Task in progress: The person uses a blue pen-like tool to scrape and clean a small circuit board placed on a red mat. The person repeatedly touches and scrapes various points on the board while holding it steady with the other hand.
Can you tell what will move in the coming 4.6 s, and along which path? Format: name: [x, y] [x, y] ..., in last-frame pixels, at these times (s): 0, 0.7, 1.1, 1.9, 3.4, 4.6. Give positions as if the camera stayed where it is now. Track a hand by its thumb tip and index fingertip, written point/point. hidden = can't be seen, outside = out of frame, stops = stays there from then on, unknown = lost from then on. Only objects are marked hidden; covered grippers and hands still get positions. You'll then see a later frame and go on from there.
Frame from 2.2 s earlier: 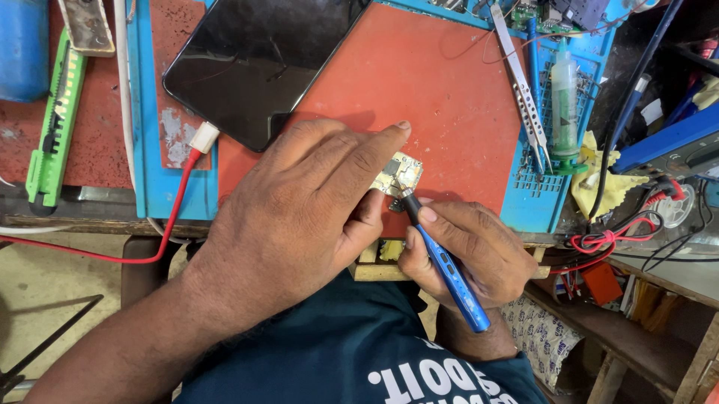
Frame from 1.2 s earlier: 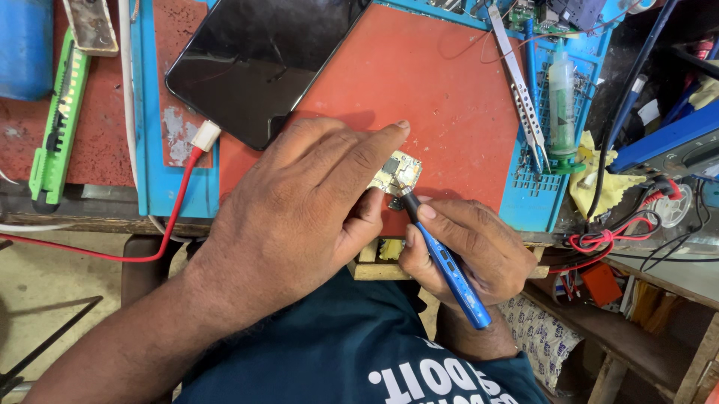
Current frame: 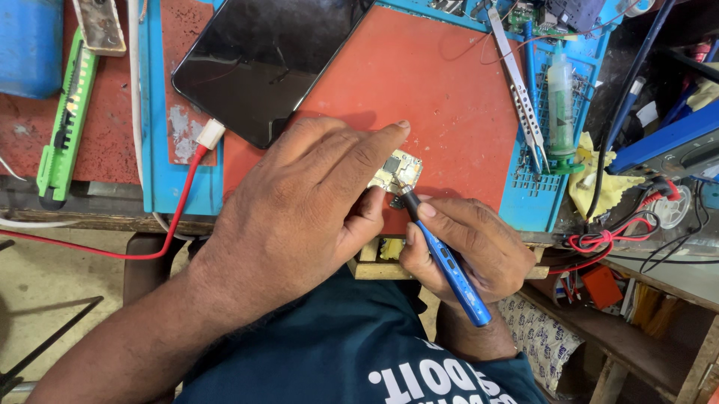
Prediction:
blue pen-like grinding tool: [445, 259] [444, 259] [444, 259] [474, 251] [451, 259] [451, 259]
left hand: [379, 195]/[398, 127] [378, 195]/[397, 127] [379, 195]/[396, 127] [380, 199]/[392, 135] [372, 200]/[394, 143] [372, 203]/[395, 144]
right hand: [411, 217]/[428, 201] [410, 218]/[427, 201] [411, 218]/[427, 202] [430, 218]/[447, 196] [415, 223]/[431, 208] [413, 223]/[430, 208]

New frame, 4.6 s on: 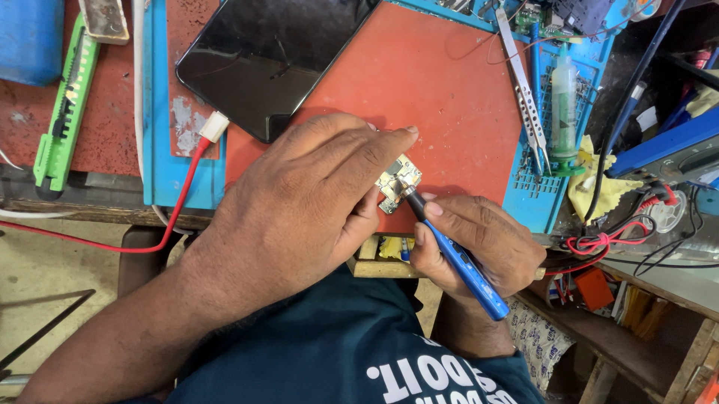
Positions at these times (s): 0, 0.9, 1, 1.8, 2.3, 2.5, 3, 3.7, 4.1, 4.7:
blue pen-like grinding tool: [454, 254] [453, 254] [453, 254] [452, 255] [451, 256] [451, 255] [451, 254] [482, 250] [453, 256] [447, 252]
left hand: [376, 196]/[402, 135] [377, 195]/[400, 134] [376, 194]/[401, 135] [377, 195]/[400, 137] [378, 194]/[399, 137] [375, 194]/[399, 137] [376, 193]/[398, 136] [392, 201]/[394, 130] [386, 218]/[402, 120] [394, 233]/[398, 120]
right hand: [416, 217]/[434, 202] [416, 217]/[434, 202] [416, 217]/[434, 202] [416, 217]/[432, 201] [415, 217]/[431, 202] [416, 217]/[432, 202] [415, 216]/[430, 201] [457, 225]/[466, 200] [423, 220]/[439, 200] [418, 215]/[437, 196]

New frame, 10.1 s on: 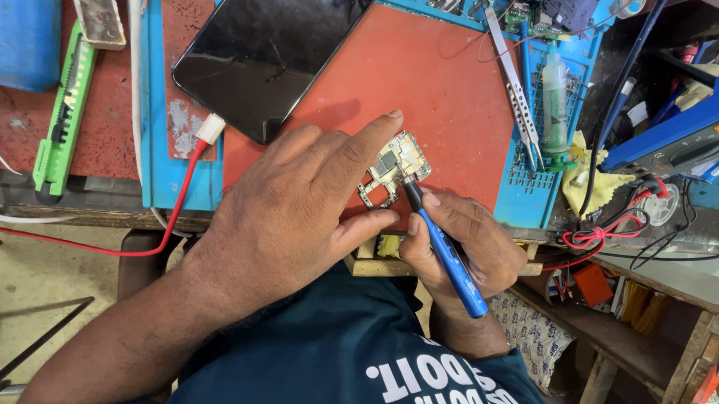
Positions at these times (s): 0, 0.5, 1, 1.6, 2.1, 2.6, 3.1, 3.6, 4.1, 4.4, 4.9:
blue pen-like grinding tool: [444, 247] [494, 273] [485, 235] [512, 230] [507, 248] [569, 272] [515, 261] [498, 284] [445, 266] [445, 263] [441, 261]
small phone circuit board: [388, 166] [391, 167] [398, 182] [418, 190] [409, 197] [396, 205] [398, 193] [392, 164] [391, 164] [393, 167] [399, 167]
left hand: [394, 230]/[392, 117] [399, 229]/[399, 115] [380, 214]/[426, 134] [394, 211]/[438, 186] [413, 239]/[436, 206] [414, 223]/[416, 177] [413, 238]/[431, 175] [402, 195]/[407, 148] [397, 221]/[394, 140] [394, 224]/[390, 150] [402, 227]/[389, 152]
right hand: [413, 210]/[428, 194] [488, 271]/[515, 246] [439, 223]/[470, 207] [477, 218]/[501, 196] [464, 213]/[496, 222] [550, 253]/[571, 230] [453, 239]/[502, 223] [484, 259]/[496, 231] [418, 236]/[439, 219] [416, 226]/[437, 213] [414, 224]/[434, 210]

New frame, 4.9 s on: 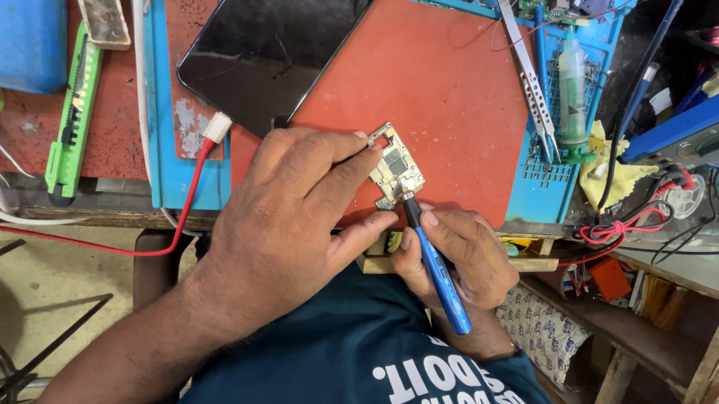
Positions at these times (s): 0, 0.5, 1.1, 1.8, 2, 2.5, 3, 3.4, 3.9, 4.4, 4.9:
blue pen-like grinding tool: [434, 264] [433, 264] [433, 264] [434, 264] [434, 264] [440, 263] [477, 261] [462, 241] [462, 240] stops
left hand: [392, 230]/[376, 152] [390, 228]/[374, 151] [394, 229]/[372, 155] [393, 230]/[371, 157] [393, 231]/[371, 157] [395, 226]/[369, 164] [420, 276]/[429, 230] [396, 250]/[403, 261] [405, 250]/[414, 259] [402, 245]/[410, 254] [402, 246]/[410, 250]
right hand: [406, 225]/[426, 210] [406, 223]/[425, 211] [405, 223]/[426, 210] [406, 222]/[425, 211] [405, 221]/[425, 210] [411, 225]/[430, 210] [492, 284]/[451, 234] [481, 255]/[471, 218] [464, 246]/[464, 220] stops

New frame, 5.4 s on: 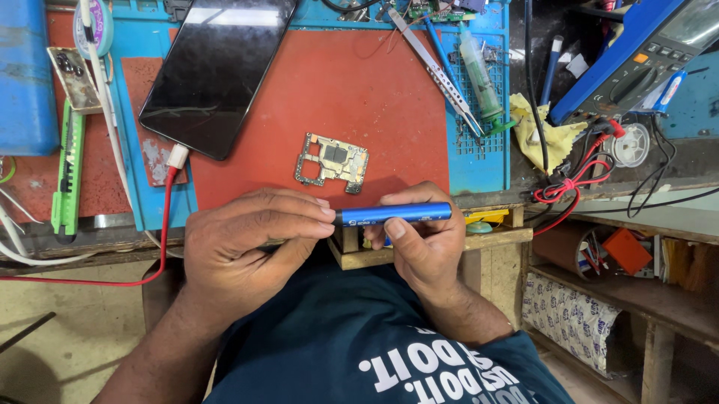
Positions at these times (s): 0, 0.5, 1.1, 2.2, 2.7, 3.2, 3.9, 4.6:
blue pen-like grinding tool: [379, 214] [407, 211] [380, 226] stops
small phone circuit board: [334, 160] [337, 161] [344, 170] stops
left hand: [322, 229]/[323, 226] [317, 196]/[299, 122] [303, 183]/[289, 108] stops
right hand: [392, 223]/[392, 204] [387, 209]/[390, 184] [359, 207]/[360, 183] [356, 205]/[360, 184] stops

